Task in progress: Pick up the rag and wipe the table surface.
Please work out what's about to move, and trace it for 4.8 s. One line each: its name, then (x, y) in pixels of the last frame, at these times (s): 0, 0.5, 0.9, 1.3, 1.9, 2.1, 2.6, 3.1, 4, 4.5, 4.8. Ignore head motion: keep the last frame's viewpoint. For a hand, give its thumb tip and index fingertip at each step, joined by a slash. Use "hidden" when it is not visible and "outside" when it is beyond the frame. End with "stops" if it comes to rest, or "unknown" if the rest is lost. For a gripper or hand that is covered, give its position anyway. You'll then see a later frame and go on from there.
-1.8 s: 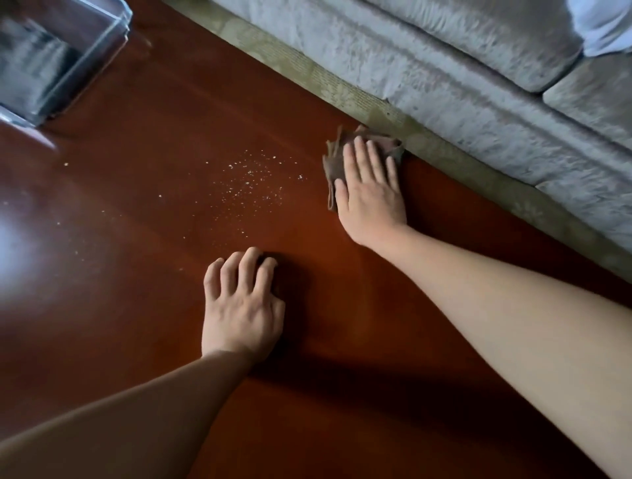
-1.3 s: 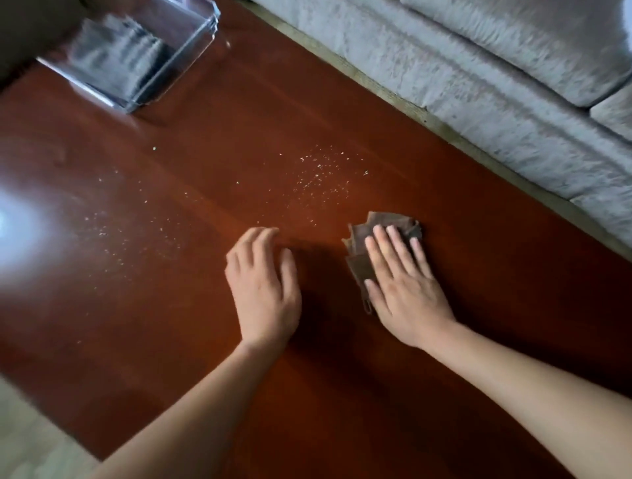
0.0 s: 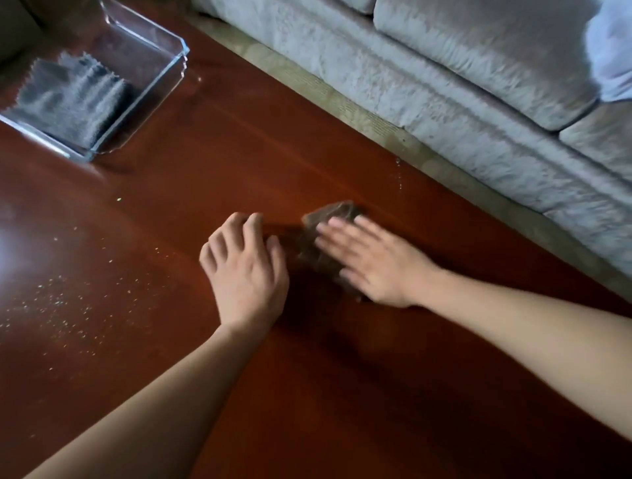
brown folded rag: (332, 245) (424, 179) (363, 151) (345, 151) (350, 153) (346, 159) (174, 264) (266, 212) outside outside outside
left hand: (270, 241)/(257, 221) (314, 234)/(292, 218) (313, 234)/(291, 218) (309, 236)/(292, 218) (308, 243)/(295, 217) (302, 248)/(297, 221) (155, 414)/(142, 383) (162, 416)/(141, 381) outside/(14, 438) outside outside
right hand: (342, 267)/(324, 232) (437, 167)/(433, 182) (351, 163)/(364, 131) (336, 169)/(350, 135) (342, 173)/(345, 139) (327, 178)/(337, 144) (170, 302)/(164, 252) (258, 237)/(268, 192) outside/(109, 456) outside outside

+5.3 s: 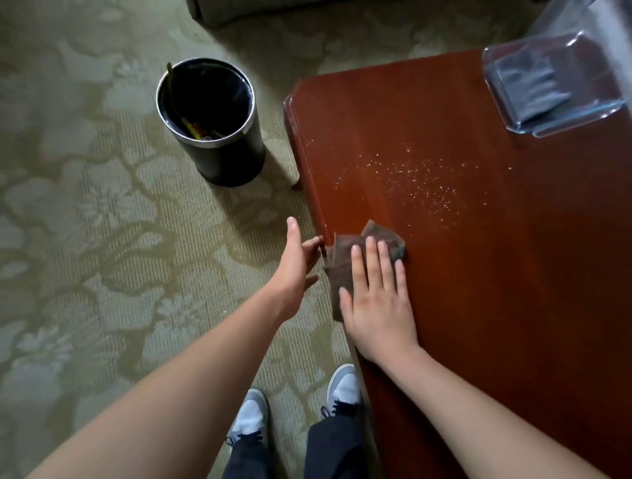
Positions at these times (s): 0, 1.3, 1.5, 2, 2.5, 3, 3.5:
brown folded rag: (360, 265) (308, 116) (300, 96) (309, 108) (340, 175) (421, 331) (414, 176)
left hand: (291, 216)/(323, 240) (324, 225)/(319, 229) (322, 226)/(320, 231) (323, 225)/(319, 232) (313, 229)/(311, 234) (316, 228)/(314, 236) (336, 150)/(305, 136)
right hand: (345, 288)/(362, 247) (297, 141)/(301, 100) (290, 108)/(291, 79) (301, 129)/(302, 92) (351, 193)/(335, 178) (428, 361)/(421, 319) (392, 193)/(418, 166)

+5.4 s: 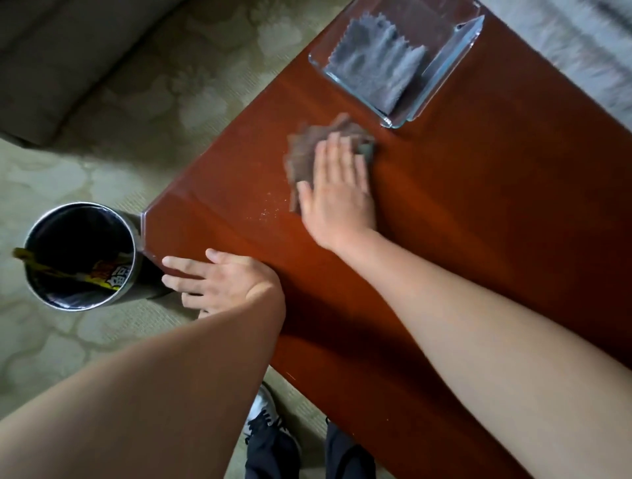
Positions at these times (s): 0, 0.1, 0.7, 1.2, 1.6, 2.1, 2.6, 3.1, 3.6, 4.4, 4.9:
brown folded rag: (324, 158) (276, 167) (386, 194) (254, 119) (348, 206) (209, 181) (165, 205) (183, 274) (182, 164) (192, 233) (265, 111)
right hand: (304, 180)/(328, 140) (263, 190)/(276, 146) (361, 213)/(396, 182) (242, 135)/(247, 93) (337, 234)/(346, 187) (201, 207)/(204, 160) (158, 223)/(161, 200) (200, 304)/(180, 281) (182, 154)/(198, 145) (197, 269)/(184, 225) (252, 125)/(258, 91)

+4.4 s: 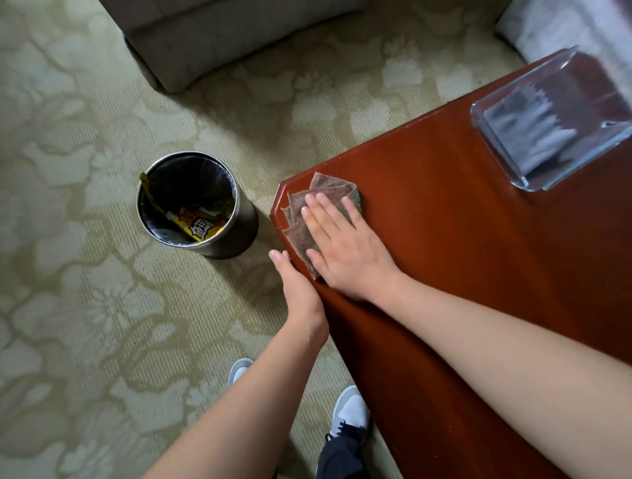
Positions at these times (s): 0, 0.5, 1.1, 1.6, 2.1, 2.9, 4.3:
brown folded rag: (318, 215) (415, 136) (384, 147) (340, 162) (286, 209) (502, 291) outside
left hand: (271, 247)/(300, 239) (307, 186)/(266, 188) (314, 187)/(272, 192) (306, 182)/(269, 188) (206, 198)/(225, 195) (392, 233)/(371, 193) (576, 440)/(576, 392)
right hand: (311, 247)/(311, 206) (401, 143)/(413, 117) (372, 159)/(384, 136) (328, 174)/(340, 159) (278, 240)/(273, 206) (480, 312)/(500, 276) outside

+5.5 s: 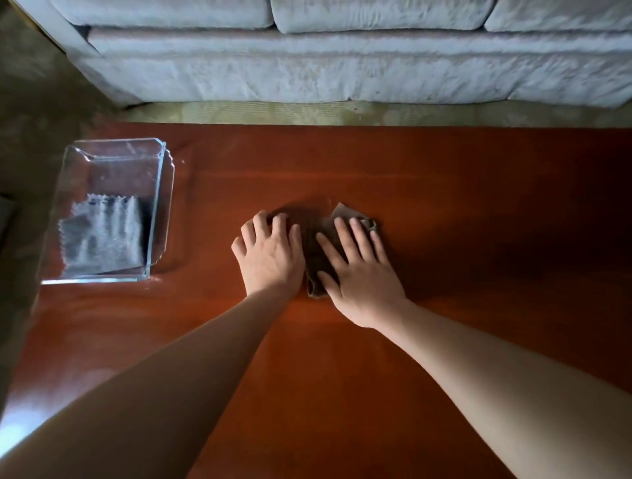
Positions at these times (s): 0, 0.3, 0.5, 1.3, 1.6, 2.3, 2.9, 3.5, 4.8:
brown folded rag: (336, 247) (344, 162) (378, 143) (273, 146) (370, 148) (257, 228) (257, 220) (222, 141) (74, 335)
left hand: (290, 228)/(283, 223) (294, 227)/(281, 215) (294, 228)/(279, 215) (289, 228)/(278, 213) (293, 225)/(281, 212) (200, 277)/(199, 266) (211, 272)/(190, 258) (218, 270)/(195, 259) (9, 367)/(23, 352)
right hand: (321, 271)/(324, 234) (329, 182)/(338, 150) (364, 157)/(373, 128) (264, 161)/(263, 131) (360, 164)/(368, 136) (258, 260)/(251, 225) (257, 254)/(249, 219) (216, 145)/(215, 117) (73, 374)/(67, 329)

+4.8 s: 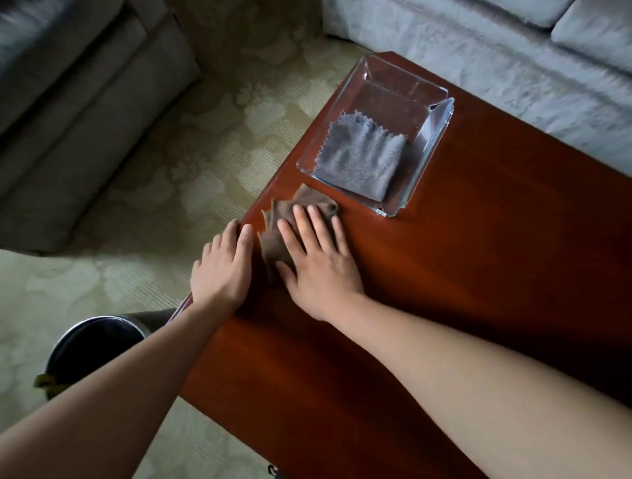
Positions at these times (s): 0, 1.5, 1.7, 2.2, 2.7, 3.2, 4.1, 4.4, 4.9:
brown folded rag: (294, 229) (284, 403) (227, 321) (448, 281) (307, 261) (262, 217) (280, 225) (325, 272) (326, 279)
left hand: (249, 228)/(238, 218) (212, 241)/(229, 269) (211, 231)/(231, 269) (262, 215)/(245, 228) (244, 200)/(251, 217) (221, 186)/(261, 214) (209, 196)/(233, 210) (266, 204)/(249, 185) (313, 157)/(313, 154)
right hand: (282, 262)/(287, 220) (270, 459)/(270, 401) (209, 368)/(216, 314) (420, 306)/(443, 272) (282, 292)/(295, 250) (253, 246)/(250, 212) (266, 259)/(272, 219) (295, 291)/(318, 256) (413, 187)/(418, 191)

